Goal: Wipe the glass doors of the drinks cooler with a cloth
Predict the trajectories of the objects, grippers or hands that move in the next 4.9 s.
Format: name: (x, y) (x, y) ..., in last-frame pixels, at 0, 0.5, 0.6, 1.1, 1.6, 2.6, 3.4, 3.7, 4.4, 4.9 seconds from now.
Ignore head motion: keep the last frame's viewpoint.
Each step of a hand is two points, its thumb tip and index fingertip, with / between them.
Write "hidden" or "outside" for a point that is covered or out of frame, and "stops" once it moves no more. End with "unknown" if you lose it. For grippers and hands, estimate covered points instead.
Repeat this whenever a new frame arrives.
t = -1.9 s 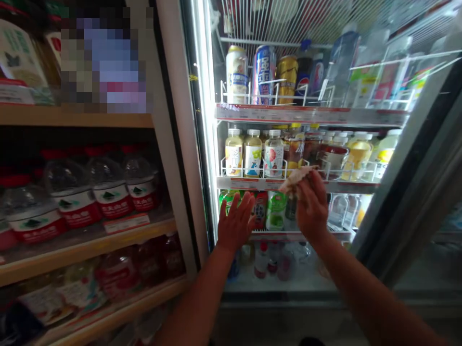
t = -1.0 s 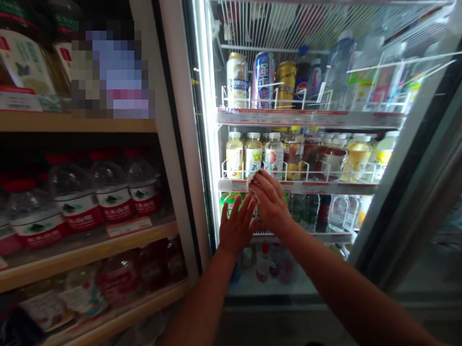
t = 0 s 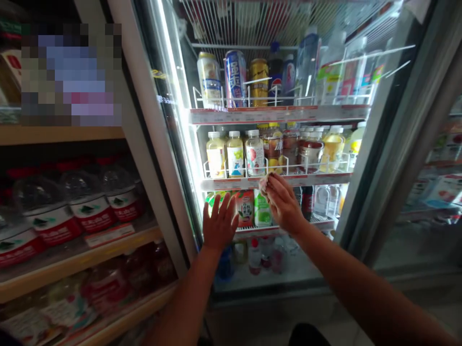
pale pink cleaning cloth: (266, 184) (294, 183) (308, 173) (348, 170) (343, 198) (244, 203) (267, 234) (297, 221) (350, 197) (335, 173)
right hand: (269, 198)/(262, 184) (297, 194)/(294, 181) (307, 188)/(305, 174) (337, 184)/(345, 170) (332, 208)/(340, 193) (252, 217)/(243, 204) (277, 240)/(265, 233) (300, 232)/(294, 221) (339, 210)/(345, 196) (324, 190)/(329, 174)

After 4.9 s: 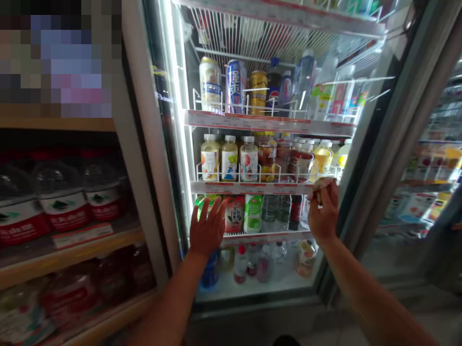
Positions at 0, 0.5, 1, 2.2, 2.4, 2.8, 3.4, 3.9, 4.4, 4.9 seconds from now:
pale pink cleaning cloth: (323, 185) (274, 200) (227, 194) (241, 175) (243, 178) (266, 193) (296, 172) (302, 166) (262, 173) (215, 187)
left hand: (223, 218)/(226, 204) (223, 219)/(225, 204) (222, 220)/(225, 204) (224, 218)/(226, 205) (250, 217)/(257, 202) (261, 202)/(268, 184) (298, 186)/(314, 176) (294, 182)/(316, 170) (265, 198)/(277, 182) (228, 212)/(231, 194)
right hand: (313, 200)/(318, 185) (275, 211)/(273, 198) (231, 208)/(222, 193) (244, 197)/(237, 179) (244, 200)/(239, 180) (303, 196)/(305, 178) (307, 202)/(316, 187) (307, 202)/(316, 187) (305, 203)/(317, 187) (304, 204)/(316, 188)

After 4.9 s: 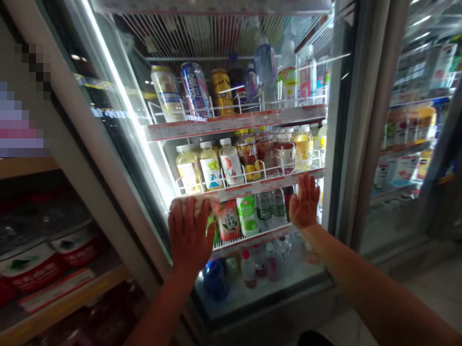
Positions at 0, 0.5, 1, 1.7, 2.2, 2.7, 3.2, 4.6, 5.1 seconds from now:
pale pink cleaning cloth: (193, 203) (204, 247) (222, 233) (256, 211) (276, 221) (259, 232) (225, 251) (234, 206) (263, 203)
left hand: (215, 225)/(211, 207) (211, 256)/(208, 243) (229, 244)/(226, 229) (265, 228)/(265, 209) (283, 240)/(291, 223) (260, 255)/(267, 238) (226, 270)/(234, 252) (237, 224)/(243, 207) (263, 220)/(273, 203)

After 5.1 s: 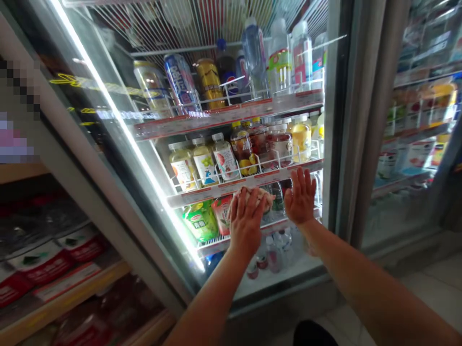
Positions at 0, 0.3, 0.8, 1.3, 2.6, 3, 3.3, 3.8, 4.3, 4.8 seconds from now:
pale pink cleaning cloth: (256, 198) (259, 176) (253, 158) (226, 185) (199, 191) (216, 192) (211, 197) (199, 185) (191, 189) (207, 170)
left hand: (256, 215)/(266, 198) (262, 197)/(271, 180) (254, 181)/(266, 162) (224, 198)/(234, 180) (195, 207)/(191, 191) (202, 219)/(190, 205) (191, 215)/(174, 201) stops
right hand: (287, 191)/(293, 172) (287, 191)/(294, 173) (287, 191)/(293, 173) (287, 192)/(294, 174) (270, 195)/(272, 175) (218, 216)/(203, 207) (217, 214)/(207, 205) (199, 204)/(179, 186) (196, 206)/(171, 192) (211, 195)/(188, 181)

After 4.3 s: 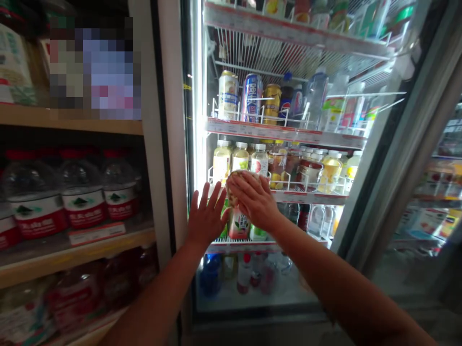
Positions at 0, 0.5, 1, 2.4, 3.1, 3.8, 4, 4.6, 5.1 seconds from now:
pale pink cleaning cloth: (243, 183) (263, 171) (287, 184) (346, 191) (276, 180) (238, 180) (241, 163) (259, 189) (301, 182)
right hand: (239, 199)/(229, 180) (255, 194)/(250, 175) (281, 196)/(279, 179) (335, 201)/(344, 185) (273, 192)/(268, 176) (240, 191)/(228, 173) (242, 185)/(231, 165) (263, 196)/(253, 181) (297, 198)/(294, 182)

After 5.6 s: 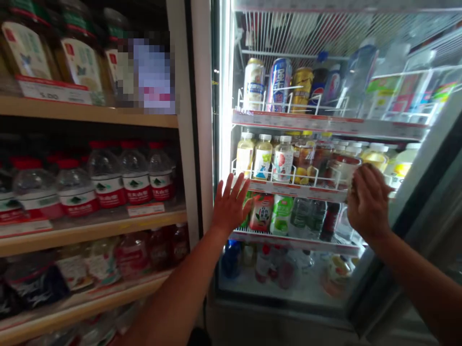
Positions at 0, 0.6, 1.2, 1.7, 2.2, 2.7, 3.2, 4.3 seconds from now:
pale pink cleaning cloth: (368, 181) (291, 176) (288, 170) (263, 178) (295, 170) (332, 180) (361, 202) (295, 179)
right hand: (346, 196)/(354, 176) (284, 189)/(275, 170) (279, 189)/(271, 170) (264, 188)/(252, 170) (288, 190)/(281, 172) (320, 197)/(321, 179) (348, 208)/(355, 192) (288, 190)/(284, 172)

